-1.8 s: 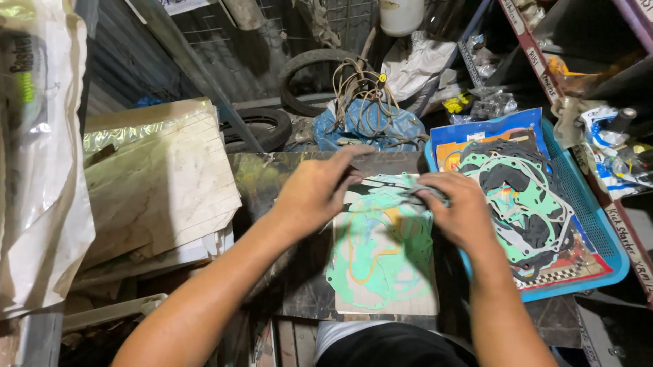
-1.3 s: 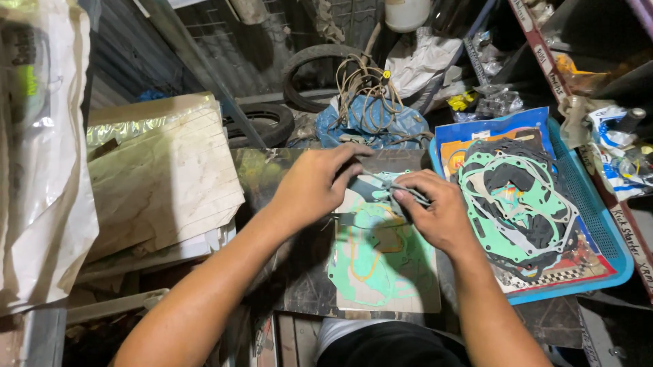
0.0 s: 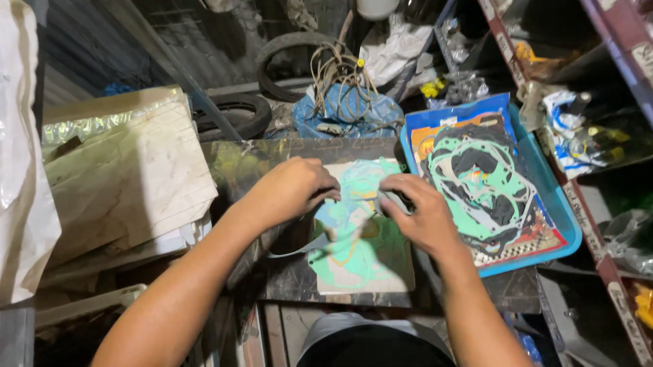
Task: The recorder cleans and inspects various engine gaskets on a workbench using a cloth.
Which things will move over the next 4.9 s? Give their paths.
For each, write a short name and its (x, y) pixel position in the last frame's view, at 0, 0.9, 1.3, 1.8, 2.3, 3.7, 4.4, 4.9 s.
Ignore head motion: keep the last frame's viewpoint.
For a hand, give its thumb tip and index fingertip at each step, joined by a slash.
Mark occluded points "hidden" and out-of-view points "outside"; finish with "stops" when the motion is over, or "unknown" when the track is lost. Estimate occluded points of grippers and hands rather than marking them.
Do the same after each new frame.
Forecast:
grey cloth: (393, 202) (381, 219) (430, 224) (401, 220) (433, 184) (363, 197) (406, 165) (407, 161)
light blue gasket: (329, 222) (343, 197) (360, 202) (371, 215) (367, 209) (343, 196) (353, 175) (340, 172)
left hand: (333, 197)/(330, 196) (350, 209)/(355, 210) (349, 191)/(351, 186) (367, 209)/(371, 200) (358, 204)/(359, 203) (344, 190)/(353, 193) (330, 173)/(347, 173) (323, 155)/(319, 177)
right hand: (383, 203)/(382, 187) (373, 218)/(374, 214) (426, 213)/(427, 212) (402, 197)/(403, 188) (438, 179)/(449, 152) (362, 194)/(362, 189) (411, 158)/(402, 148) (411, 160)/(409, 152)

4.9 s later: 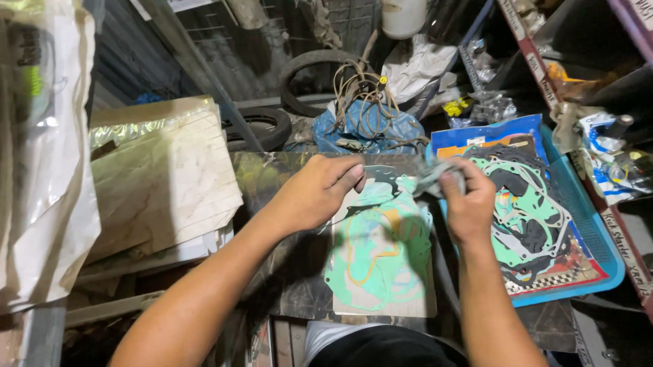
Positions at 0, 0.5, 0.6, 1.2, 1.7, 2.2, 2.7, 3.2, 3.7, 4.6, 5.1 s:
grey cloth: (439, 177) (391, 193) (390, 195) (431, 196) (399, 184) (445, 178) (388, 193) (451, 195) (430, 196) (445, 241) (416, 235)
light blue gasket: (375, 186) (372, 208) (372, 208) (378, 194) (372, 203) (386, 177) (370, 200) (390, 198) (395, 194) (399, 220) (400, 237)
left hand: (359, 168)/(353, 190) (373, 187)/(366, 187) (374, 191)/(363, 192) (366, 175)/(364, 180) (371, 178)/(358, 191) (367, 180)/(365, 183) (358, 193)/(358, 192) (352, 196)/(357, 191) (358, 200)/(366, 191) (377, 199)/(368, 210) (379, 235)/(377, 233)
right hand: (443, 176)/(441, 168) (384, 200)/(389, 199) (388, 205)/(391, 203) (462, 176)/(447, 172) (383, 184)/(378, 181) (457, 173)/(445, 166) (377, 203)/(387, 172) (447, 198)/(450, 193) (416, 201)/(419, 193) (443, 235)/(445, 231) (416, 239)/(415, 233)

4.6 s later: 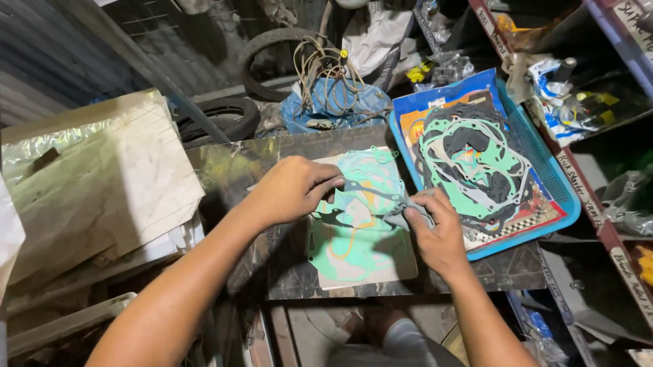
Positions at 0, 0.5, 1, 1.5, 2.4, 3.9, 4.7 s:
grey cloth: (408, 214) (379, 212) (399, 210) (366, 201) (409, 191) (364, 217) (434, 172)
light blue gasket: (361, 200) (364, 216) (362, 200) (348, 202) (361, 201) (352, 210) (372, 197)
left hand: (335, 182)/(329, 193) (345, 217)/(343, 215) (326, 202)/(337, 192) (331, 195)/(341, 193) (330, 190)/(338, 188) (345, 217)/(341, 216) (348, 200)/(350, 198)
right hand: (406, 209)/(407, 205) (380, 216)/(378, 210) (395, 207)/(395, 201) (374, 200)/(373, 190) (420, 194)/(406, 188) (363, 210)/(361, 206) (436, 168)/(435, 164)

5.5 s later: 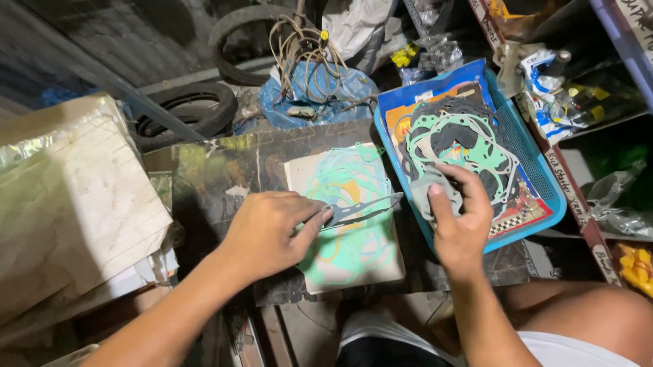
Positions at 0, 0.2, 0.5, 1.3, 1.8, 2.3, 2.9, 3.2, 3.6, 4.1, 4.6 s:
grey cloth: (433, 196) (393, 212) (382, 202) (416, 224) (392, 228) (391, 228) (410, 241) (401, 249) (381, 246) (347, 222) (399, 203)
light blue gasket: (357, 211) (355, 203) (349, 213) (345, 210) (350, 211) (350, 208) (349, 224) (346, 213) (340, 239) (318, 228) (326, 219)
left hand: (323, 214)/(326, 212) (325, 220)/(328, 212) (321, 222)/(321, 215) (320, 224)/(320, 217) (323, 222)/(323, 215) (318, 228)/(325, 218) (303, 213)/(301, 221) (314, 214)/(317, 188) (324, 243)/(322, 233) (313, 226)/(318, 216) (305, 223)/(312, 218)
right hand: (430, 187)/(435, 169) (393, 192)/(394, 184) (382, 189)/(381, 186) (427, 197)/(415, 212) (380, 201)/(377, 199) (378, 210)/(374, 193) (397, 203)/(392, 209) (396, 212)/(389, 214) (360, 238)/(356, 238) (337, 232)/(340, 199) (392, 198)/(389, 191)

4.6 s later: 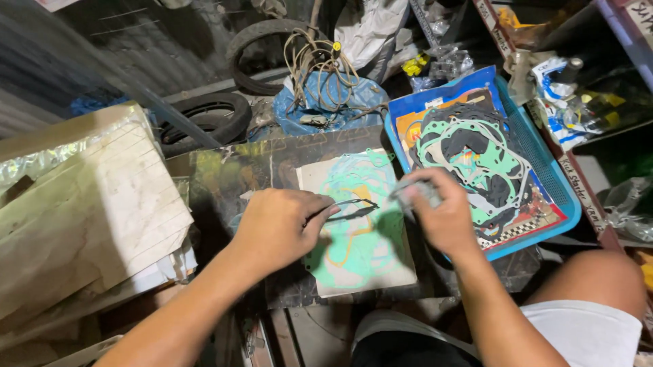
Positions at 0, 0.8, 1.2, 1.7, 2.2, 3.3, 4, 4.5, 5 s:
grey cloth: (412, 196) (381, 223) (395, 216) (384, 208) (396, 226) (436, 216) (564, 161) (396, 211) (363, 233)
light blue gasket: (345, 209) (348, 229) (354, 216) (347, 204) (365, 213) (387, 191) (471, 173) (478, 164) (478, 164)
left hand: (326, 213)/(332, 209) (337, 215)/(338, 212) (336, 215)/(338, 213) (328, 201)/(332, 203) (320, 174)/(326, 179) (328, 211)/(321, 169) (430, 198)/(417, 181) (338, 242)/(329, 231) (340, 243)/(333, 238)
right hand: (405, 191)/(402, 185) (378, 220)/(373, 220) (387, 213)/(383, 211) (382, 201)/(377, 199) (394, 215)/(388, 193) (429, 198)/(433, 197) (533, 156)/(569, 129) (387, 220)/(390, 194) (356, 242)/(360, 224)

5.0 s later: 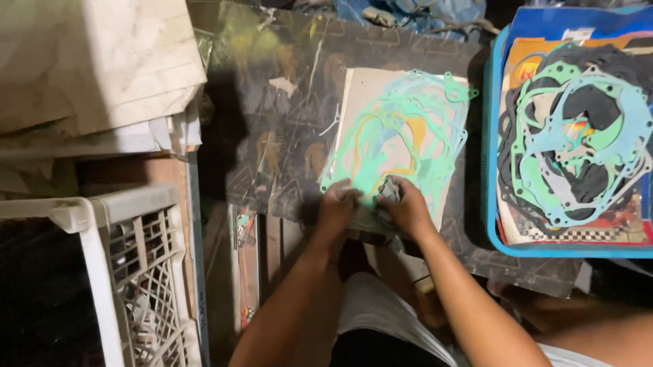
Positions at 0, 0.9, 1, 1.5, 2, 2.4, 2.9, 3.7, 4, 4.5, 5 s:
grey cloth: (389, 192) (396, 211) (407, 205) (432, 191) (501, 219) (486, 252) (484, 237) (417, 223) (487, 189) (426, 206) (486, 186)
yellow gasket: (388, 155) (366, 152) (368, 158) (392, 170) (411, 213) (430, 151) (396, 180) (363, 193) (366, 182) (399, 167) (404, 177)
left hand: (357, 193)/(350, 183) (382, 192)/(377, 189) (389, 196)/(381, 194) (404, 194)/(384, 170) (371, 158)/(356, 151) (424, 157)/(424, 130) (404, 151)/(400, 149) (402, 145)/(399, 148) (398, 144)/(395, 148) (417, 153)/(419, 129) (408, 141)/(413, 140)
right hand: (377, 200)/(389, 179) (392, 176)/(389, 180) (402, 172)/(399, 174) (423, 200)/(420, 185) (469, 213)/(466, 208) (500, 190)/(486, 183) (519, 192)/(496, 170) (438, 202)/(433, 191) (535, 176)/(516, 172) (419, 192)/(415, 187) (502, 162)/(490, 157)

